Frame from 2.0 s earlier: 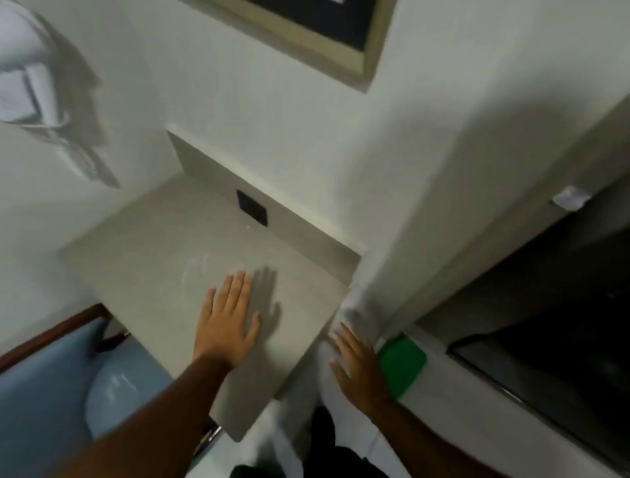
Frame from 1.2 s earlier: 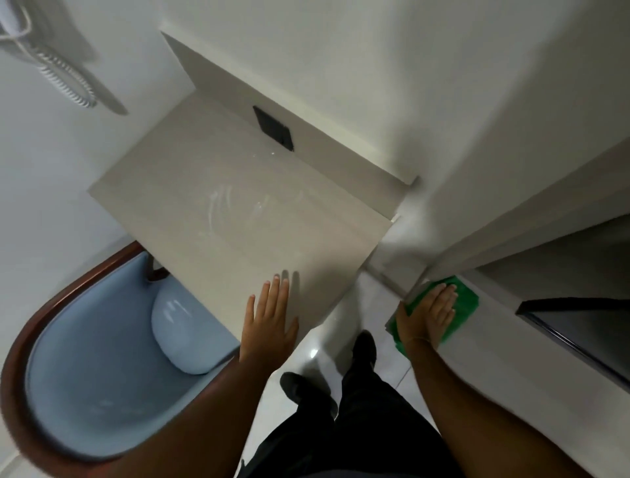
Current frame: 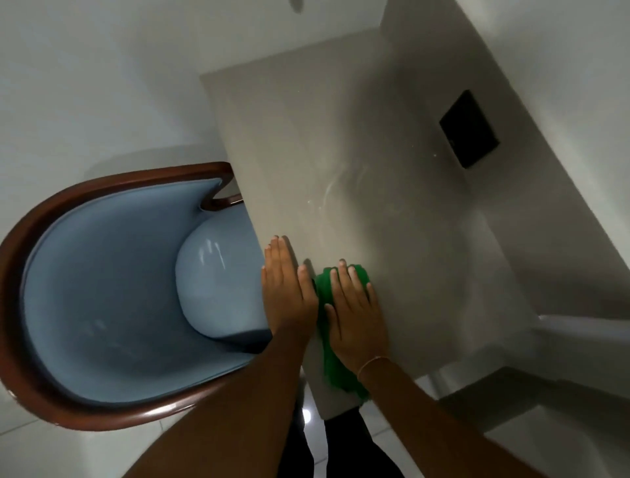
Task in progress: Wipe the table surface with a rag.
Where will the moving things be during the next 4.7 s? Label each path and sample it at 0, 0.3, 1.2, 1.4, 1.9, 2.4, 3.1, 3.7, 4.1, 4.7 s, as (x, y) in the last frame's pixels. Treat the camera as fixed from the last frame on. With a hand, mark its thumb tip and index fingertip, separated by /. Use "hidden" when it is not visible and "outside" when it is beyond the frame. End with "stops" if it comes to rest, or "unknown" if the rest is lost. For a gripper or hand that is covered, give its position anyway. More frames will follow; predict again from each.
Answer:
green rag: (343, 328) (305, 258) (271, 185) (269, 186) (284, 92) (372, 85) (363, 213) (412, 164) (332, 178) (389, 104)
left hand: (297, 267)/(276, 241) (293, 263)/(268, 240) (291, 262)/(261, 243) (290, 264)/(266, 242) (288, 264)/(266, 241) (289, 261)/(266, 238) (290, 260)/(267, 236) (308, 256)/(298, 240) (310, 256)/(295, 240) (309, 252)/(298, 228)
right hand: (330, 301)/(336, 270) (298, 244)/(299, 216) (253, 194)/(261, 161) (253, 195)/(256, 164) (269, 84)/(274, 60) (358, 73)/(372, 51) (349, 210)/(351, 180) (404, 144)/(416, 119) (310, 178)/(309, 148) (380, 89)/(390, 67)

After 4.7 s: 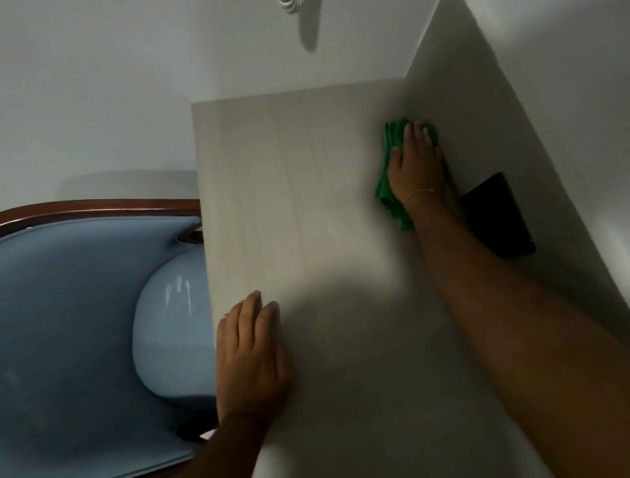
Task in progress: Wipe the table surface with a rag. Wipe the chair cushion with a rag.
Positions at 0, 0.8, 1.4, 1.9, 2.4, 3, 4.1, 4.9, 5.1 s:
green rag: (404, 172) (282, 285) (384, 163) (324, 422) (487, 401) outside outside (20, 297) (62, 286)
left hand: (273, 342)/(267, 305) (275, 335)/(263, 295) (274, 329)/(263, 288) (256, 329)/(246, 290) (264, 335)/(242, 299) outside/(121, 448) outside outside outside
right hand: (397, 151)/(412, 127) (266, 283)/(272, 244) (371, 147)/(389, 120) (293, 413)/(302, 363) (466, 379)/(489, 344) outside/(278, 430) outside (33, 260)/(80, 261) (74, 253)/(116, 261)

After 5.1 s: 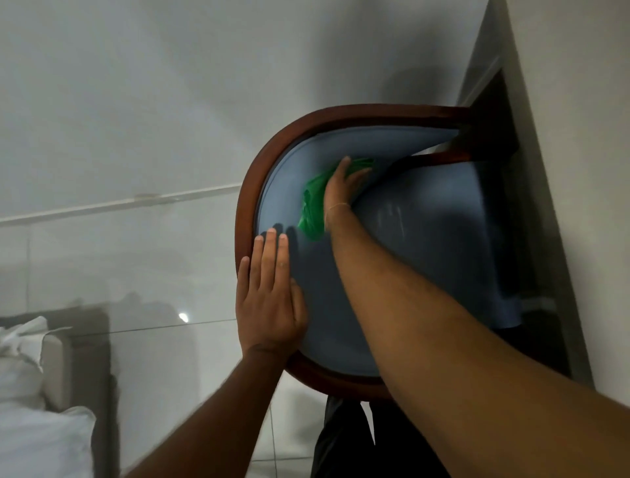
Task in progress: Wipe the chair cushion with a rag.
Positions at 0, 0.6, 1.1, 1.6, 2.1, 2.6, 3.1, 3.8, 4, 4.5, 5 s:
green rag: (323, 197) (380, 334) (392, 355) (395, 269) (361, 259) (388, 212) (382, 280) (450, 233) (407, 276) (382, 224) (440, 210)
left hand: (289, 282)/(277, 238) (292, 283)/(280, 238) (298, 284)/(290, 245) (341, 305)/(326, 270) (340, 304)/(325, 277) (337, 307)/(325, 281) (346, 299)/(331, 273) (352, 282)/(334, 250) stops
right hand: (346, 163)/(367, 176) (358, 311)/(368, 300) (371, 331)/(366, 315) (404, 241)/(404, 238) (351, 277)/(349, 250) (381, 209)/(391, 186) (380, 299)/(374, 272) (437, 235)/(459, 214) (403, 294)/(398, 265) (377, 231)/(377, 206) (425, 213)/(442, 191)

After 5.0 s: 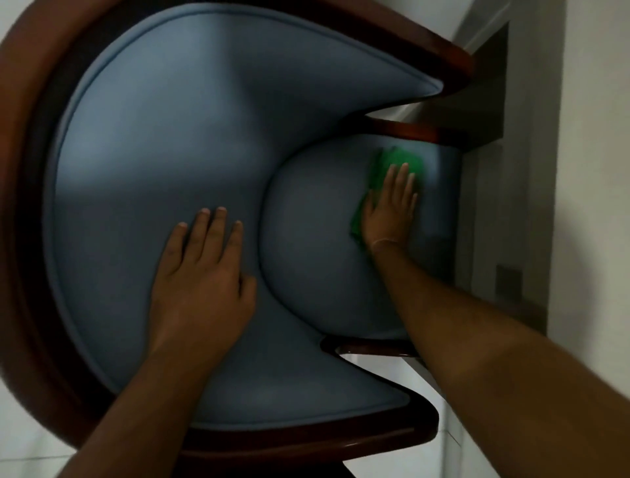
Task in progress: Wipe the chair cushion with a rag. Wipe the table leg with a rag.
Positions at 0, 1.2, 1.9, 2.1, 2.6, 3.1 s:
green rag: (388, 195) (390, 261) hidden outside outside outside
left hand: (243, 271)/(230, 220) (356, 299)/(375, 190) unknown
right hand: (370, 195)/(396, 171) (394, 264)/(414, 216) unknown

